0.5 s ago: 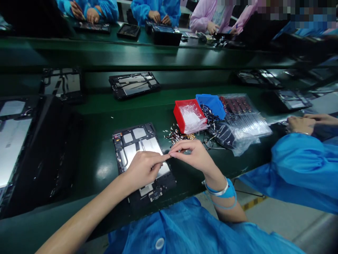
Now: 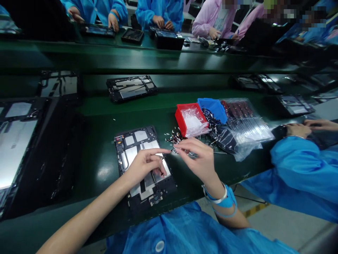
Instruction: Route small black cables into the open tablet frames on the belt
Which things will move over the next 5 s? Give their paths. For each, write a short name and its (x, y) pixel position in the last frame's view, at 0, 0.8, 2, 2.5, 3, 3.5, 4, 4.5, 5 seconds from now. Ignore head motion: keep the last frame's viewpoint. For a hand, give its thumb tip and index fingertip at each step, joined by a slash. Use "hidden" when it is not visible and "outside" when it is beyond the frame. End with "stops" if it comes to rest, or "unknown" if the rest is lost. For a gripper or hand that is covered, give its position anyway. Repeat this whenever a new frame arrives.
open black tablet frame: (132, 87) (132, 87) (132, 87) (110, 81) (115, 83) (134, 119) (139, 172) stops
small black cable: (174, 149) (172, 151) (171, 152) (224, 133) (218, 137) (205, 137) (177, 157) (141, 195) (119, 191)
left hand: (165, 161)/(171, 150) (167, 156)/(166, 151) (170, 151)/(168, 161) (106, 84)/(87, 73) (97, 82)/(103, 88) (136, 137)/(141, 142) outside (142, 189)/(145, 190) (124, 188)/(127, 192)
right hand: (178, 146)/(174, 147) (175, 149)/(174, 153) (174, 153)/(172, 158) (219, 136)/(222, 138) (217, 141)/(221, 140) (202, 139)/(203, 141) (178, 156)/(178, 156) (151, 186)/(152, 193) (128, 197)/(130, 199)

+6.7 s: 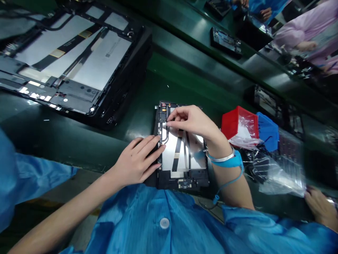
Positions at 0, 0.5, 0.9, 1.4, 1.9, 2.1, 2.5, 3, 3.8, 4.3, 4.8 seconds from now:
open black tablet frame: (182, 147) (182, 147) (182, 147) (182, 147) (182, 147) (180, 146) (203, 120) (207, 62) (201, 51) stops
small black cable: hidden hidden hidden hidden hidden hidden hidden hidden (253, 175) (237, 146) (233, 132)
left hand: (158, 161)/(164, 147) (158, 162)/(167, 147) (157, 163)/(167, 147) (164, 165)/(169, 147) (157, 138)/(168, 124) (158, 168)/(158, 143) (179, 132)/(175, 99) (200, 66)/(195, 47) (212, 120)/(204, 115) (256, 157)/(232, 147) (227, 134)/(227, 135)
right hand: (166, 124)/(169, 125) (168, 125)/(170, 127) (168, 125)/(170, 127) (169, 125)/(168, 125) (211, 144)/(209, 139) (196, 157)/(197, 147) (225, 148)/(212, 129) (225, 170)/(216, 164) (256, 179)/(251, 183) (241, 148)/(233, 151) (240, 133)/(245, 132)

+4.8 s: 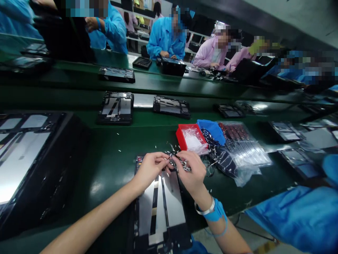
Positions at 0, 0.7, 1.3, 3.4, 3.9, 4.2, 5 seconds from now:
open black tablet frame: (171, 107) (171, 107) (171, 107) (147, 129) (165, 206) (164, 201) (164, 201)
small black cable: (172, 157) (175, 151) (186, 149) (203, 144) (194, 153) (148, 195) (143, 194)
left hand: (170, 161)/(172, 160) (166, 155)/(166, 148) (173, 160)/(172, 145) (131, 141)/(130, 136) (156, 253)/(148, 221) (121, 225)/(121, 216) (133, 232)/(137, 210)
right hand: (175, 156)/(175, 156) (181, 149)/(176, 148) (190, 148)/(184, 148) (205, 143)/(204, 142) (191, 157)/(193, 151) (148, 194)/(149, 186) (146, 183)/(146, 184)

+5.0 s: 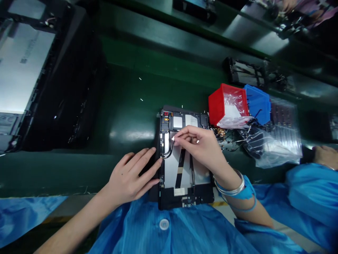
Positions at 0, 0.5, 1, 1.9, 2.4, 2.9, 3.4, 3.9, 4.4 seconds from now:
open black tablet frame: (185, 159) (185, 159) (185, 159) (185, 161) (176, 87) (170, 33) outside stops
small black cable: (170, 149) (170, 146) (170, 142) (168, 145) (168, 145) hidden hidden hidden hidden
small black cable: hidden hidden hidden hidden (241, 147) (248, 150) (229, 134) (211, 146) (199, 146)
left hand: (156, 176)/(161, 160) (162, 178)/(169, 158) (164, 180)/(170, 160) (161, 176)/(162, 150) unknown
right hand: (175, 139)/(174, 140) (170, 136)/(173, 136) (169, 135)/(172, 136) (199, 163)/(202, 151) (244, 147)/(239, 148) (250, 151)/(247, 154) (235, 129)/(231, 134) (219, 132)/(215, 133) (211, 143)/(205, 148)

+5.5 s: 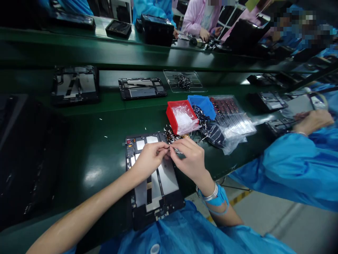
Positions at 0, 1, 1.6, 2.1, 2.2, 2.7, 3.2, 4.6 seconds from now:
open black tablet frame: (142, 87) (142, 87) (142, 87) (139, 101) (138, 104) (134, 124) (158, 192) (157, 185)
small black cable: (170, 147) (172, 145) (167, 139) (178, 130) (179, 131) (189, 131) (153, 166) (140, 176)
left hand: (167, 151)/(173, 153) (169, 152)/(174, 144) (167, 140)/(164, 138) unknown
right hand: (173, 146)/(169, 148) (175, 141)/(172, 144) (172, 135)/(168, 137) (183, 130)/(178, 129) (183, 130)/(179, 132) (191, 128)/(191, 129) (151, 173)/(154, 162) (142, 170)/(144, 170)

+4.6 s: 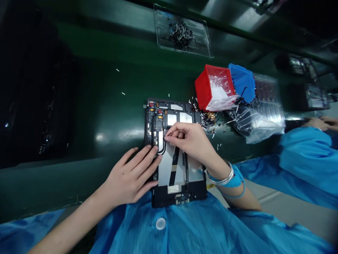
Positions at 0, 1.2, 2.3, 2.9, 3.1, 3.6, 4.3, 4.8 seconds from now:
open black tablet frame: (178, 157) (178, 157) (166, 138) (193, 32) (198, 41) (184, 43) stops
small black cable: (164, 144) (166, 142) (148, 119) hidden hidden hidden hidden hidden
clear plastic tray of black cables: (182, 33) (182, 33) (182, 33) (182, 33) (182, 33) outside (183, 38) (193, 65)
left hand: (157, 179)/(161, 157) (164, 179)/(167, 158) (149, 173)/(139, 139) (193, 29)/(192, 24) (199, 33)/(199, 31) (147, 40)/(151, 45) (135, 97)/(132, 86) (129, 89)/(122, 78)
right hand: (165, 138)/(166, 138) (164, 135)/(166, 135) (204, 137)/(194, 120) (217, 112)/(209, 105) (214, 112)/(205, 109) (207, 114)/(196, 115) (185, 101)/(178, 93) (180, 114)/(174, 103)

